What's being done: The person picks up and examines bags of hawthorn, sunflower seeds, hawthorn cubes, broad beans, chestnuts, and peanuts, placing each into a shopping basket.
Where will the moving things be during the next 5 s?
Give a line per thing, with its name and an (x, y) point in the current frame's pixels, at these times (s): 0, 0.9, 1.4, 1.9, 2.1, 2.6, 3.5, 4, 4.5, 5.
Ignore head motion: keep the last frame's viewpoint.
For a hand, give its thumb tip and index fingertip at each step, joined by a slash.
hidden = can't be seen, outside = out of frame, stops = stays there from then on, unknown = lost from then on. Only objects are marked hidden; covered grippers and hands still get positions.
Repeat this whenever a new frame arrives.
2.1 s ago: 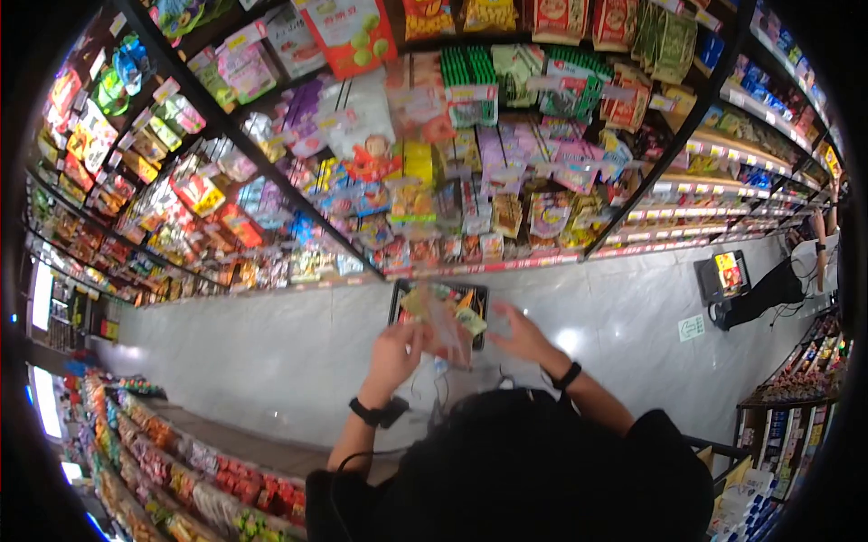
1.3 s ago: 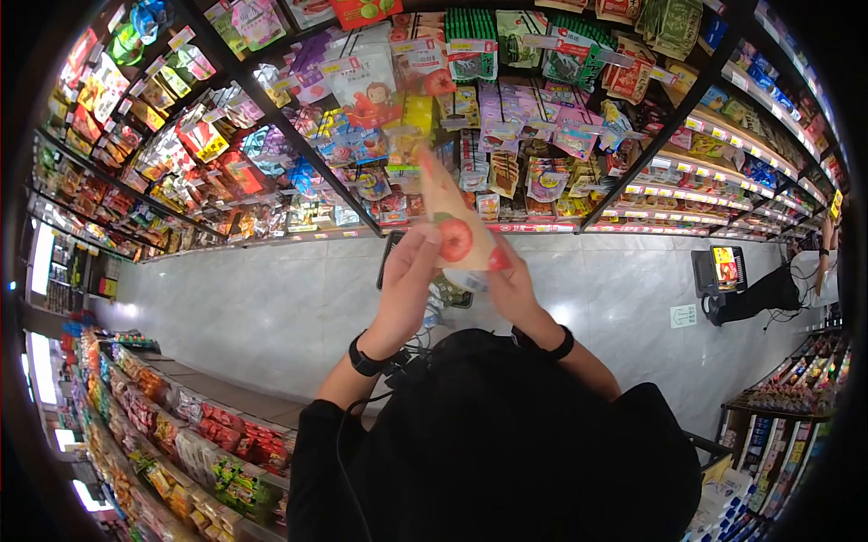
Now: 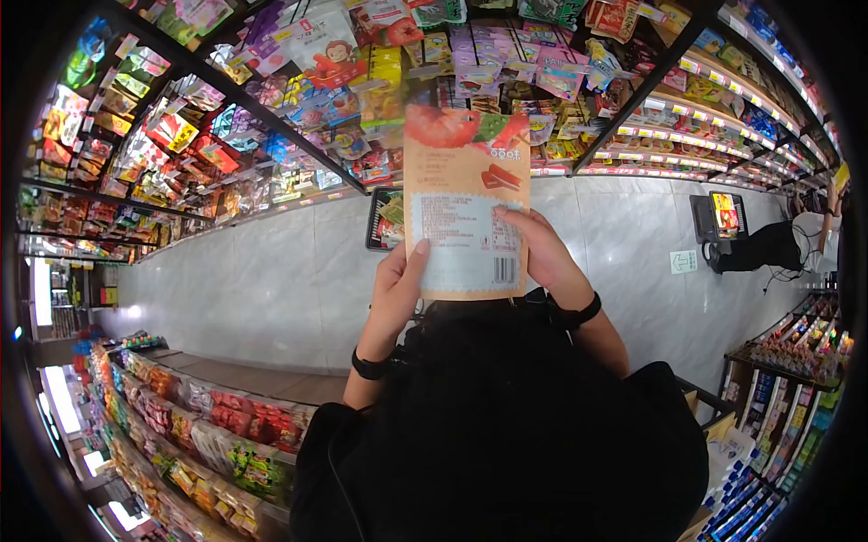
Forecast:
peach and red hawthorn snack bag: (467, 203) (361, 127) (297, 129) (380, 42) (385, 34) (381, 27) (384, 32) (393, 20) (386, 19) (389, 25)
left hand: (422, 244)/(439, 239) (319, 193)/(339, 176) (300, 161)/(319, 148) (357, 78)/(364, 75) (370, 67)/(372, 63) (369, 60)/(368, 56) (371, 65)/(369, 62) (350, 66)/(351, 66) (336, 112)/(343, 111) (307, 163)/(315, 161)
right hand: (501, 210)/(487, 207) (381, 133)/(353, 147) (326, 114)/(327, 109) (404, 37)/(405, 39) (410, 31)/(410, 31) (400, 23)/(403, 26) (403, 26)/(405, 28) (402, 14)/(407, 23) (396, 6)/(399, 14) (398, 29)/(405, 33)

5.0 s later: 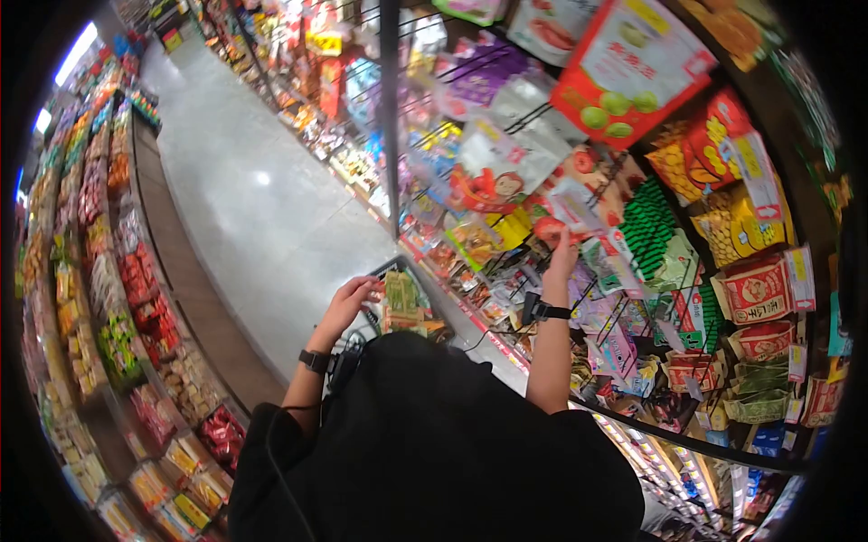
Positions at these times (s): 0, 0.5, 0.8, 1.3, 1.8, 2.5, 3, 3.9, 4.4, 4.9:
green and tan sunflower seed bag: (401, 294) (401, 294) (401, 294) (401, 294) (401, 295) (352, 296) (382, 387) (532, 463) (575, 471) (638, 475)
left hand: (368, 283)/(377, 281) (283, 322)/(290, 322) (331, 380)/(330, 373) (357, 397)/(358, 383) (357, 400)/(359, 386) (321, 282)/(348, 308) (377, 441)/(450, 431) (512, 498)/(536, 464) (550, 516)/(583, 490) (632, 513)/(662, 493)
right hand: (565, 228)/(565, 231) (417, 352)/(427, 355) (411, 377)/(422, 392) (389, 322)/(396, 328) (395, 307)/(390, 311) (338, 331)/(347, 334) (387, 501)/(392, 505) (566, 514)/(554, 495) (594, 529)/(595, 499) (653, 530)/(661, 494)

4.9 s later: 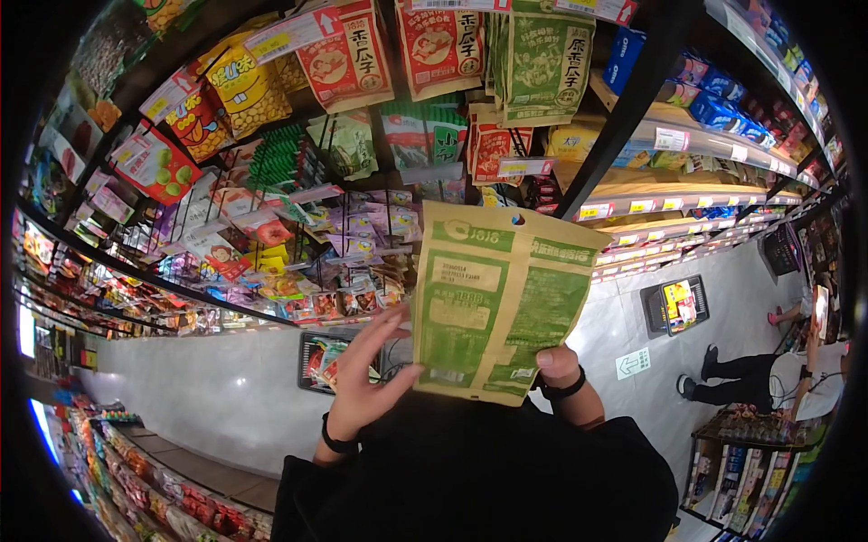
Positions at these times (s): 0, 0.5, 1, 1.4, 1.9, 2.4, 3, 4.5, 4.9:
green and tan sunflower seed bag: (496, 304) (431, 214) (496, 171) (562, 90) (565, 75) (575, 69) (560, 82) (551, 72) (551, 72)
left hand: (420, 371)/(401, 319) (436, 289)/(454, 242) (449, 210)/(480, 186) (384, 265)/(406, 252) (379, 270)/(399, 266) (371, 272)/(391, 270) (365, 292)/(385, 290) (264, 470)/(281, 459) (351, 484)/(342, 470)
right hand: (533, 361)/(491, 303) (411, 307)/(459, 202) (466, 210)/(525, 142) (505, 121)/(574, 83) (511, 80)/(573, 48) (522, 79)/(578, 42) (506, 81)/(553, 39) (348, 426)/(352, 418) (341, 414)/(354, 414)

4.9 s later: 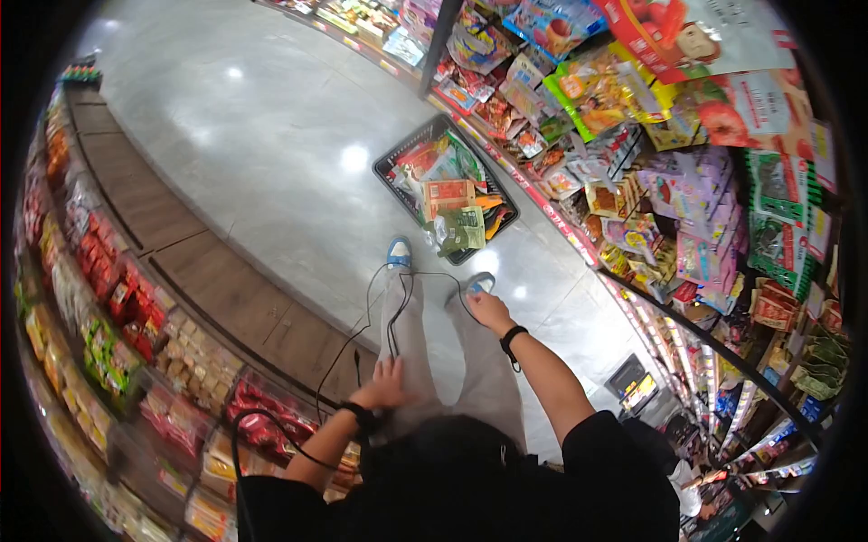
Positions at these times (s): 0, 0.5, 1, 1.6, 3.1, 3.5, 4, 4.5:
light green snack pouch: (462, 228) (463, 224) (500, 283) (724, 465) (761, 419) (755, 390) (734, 363) (754, 289)
left hand: (417, 396)/(398, 358) (407, 405)/(396, 364) (404, 392)/(393, 351) outside/(686, 514) (799, 453)/(812, 421) (803, 409)/(811, 380) (763, 382)/(760, 374) (782, 334)/(782, 321)
right hand: (468, 296)/(477, 303) (445, 234)/(453, 242) (508, 312)/(507, 317) outside (761, 473)/(770, 479) (765, 441)/(773, 441) (726, 418)/(733, 396) (751, 353)/(751, 331)

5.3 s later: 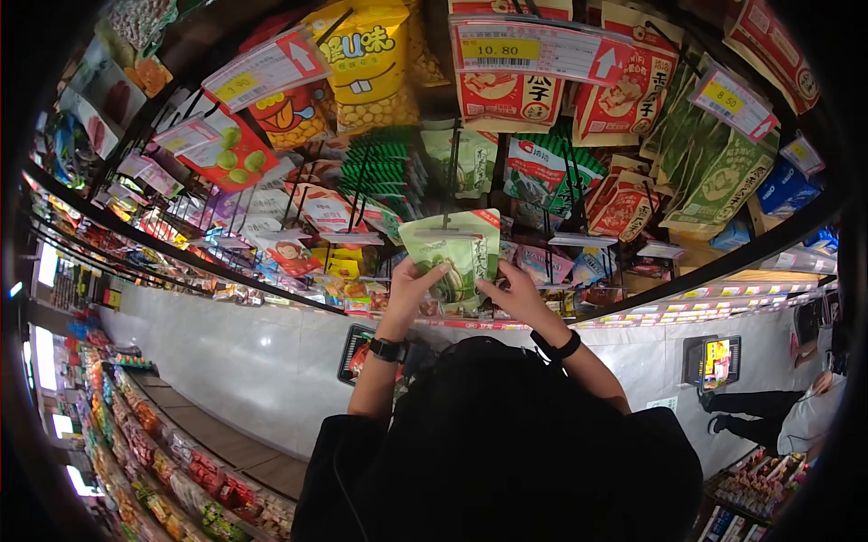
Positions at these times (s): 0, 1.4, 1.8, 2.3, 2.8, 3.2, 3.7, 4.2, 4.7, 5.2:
light green snack pouch: (453, 260) (461, 173) stops
light green snack pouch: hidden hidden (403, 392) (403, 392) (398, 390) (399, 422) (392, 419) (363, 472) (337, 414) (370, 377)
left hand: (444, 267)/(441, 251) (396, 373)/(394, 363) (359, 455)/(375, 452) (390, 492)/(386, 474) (367, 495)/(368, 478) (383, 500)/(383, 480) (343, 446)/(355, 430) (319, 512)/(376, 482) (293, 415)/(328, 389) (332, 372)/(387, 338)
right hand: (480, 284)/(485, 272) (484, 278)/(483, 273) (450, 415)/(450, 411) (398, 416)/(409, 415) (395, 401)/(399, 401) (399, 426)/(405, 429) (416, 465)/(417, 460) (437, 505)/(420, 500) (411, 440)/(383, 434) (458, 406)/(440, 393)

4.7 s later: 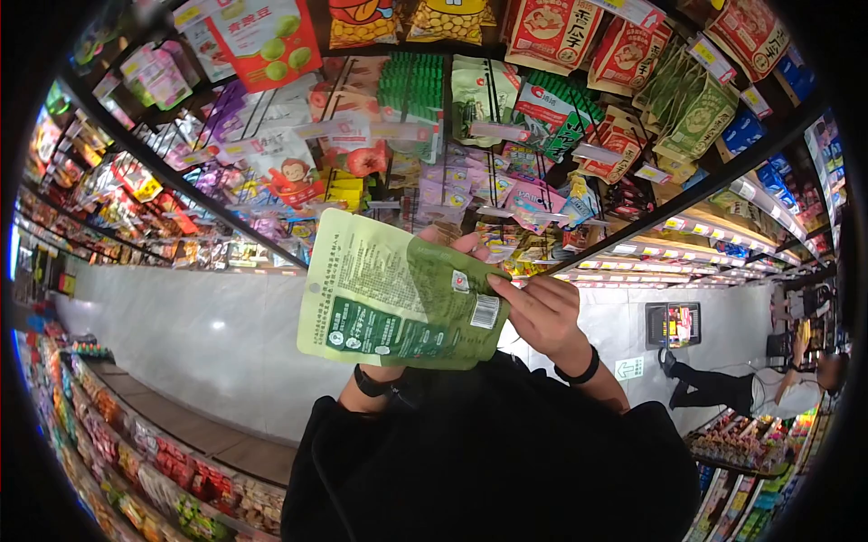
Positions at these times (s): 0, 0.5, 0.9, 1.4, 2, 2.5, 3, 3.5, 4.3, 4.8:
light green snack pouch: (404, 294) (446, 243) (467, 229) (501, 271) (497, 189) (482, 183) (479, 183) (481, 175) (487, 165) (478, 150)
left hand: (385, 267)/(434, 228) (457, 194)/(500, 172) (487, 185)/(518, 170) (533, 210)/(527, 212) (490, 170)/(485, 165) (472, 164)/(468, 160) (472, 165)/(464, 159) (471, 161)/(466, 155) (476, 149)/(470, 140) (464, 139)/(456, 129)
right hand: (505, 299)/(498, 275) (545, 257)/(543, 230) (557, 249)/(558, 222) (547, 266)/(540, 240) (541, 174)/(533, 173) (522, 163)/(515, 164) (522, 166)/(515, 167) (523, 156)/(515, 159) (528, 149)/(519, 150) (518, 135)/(509, 138)

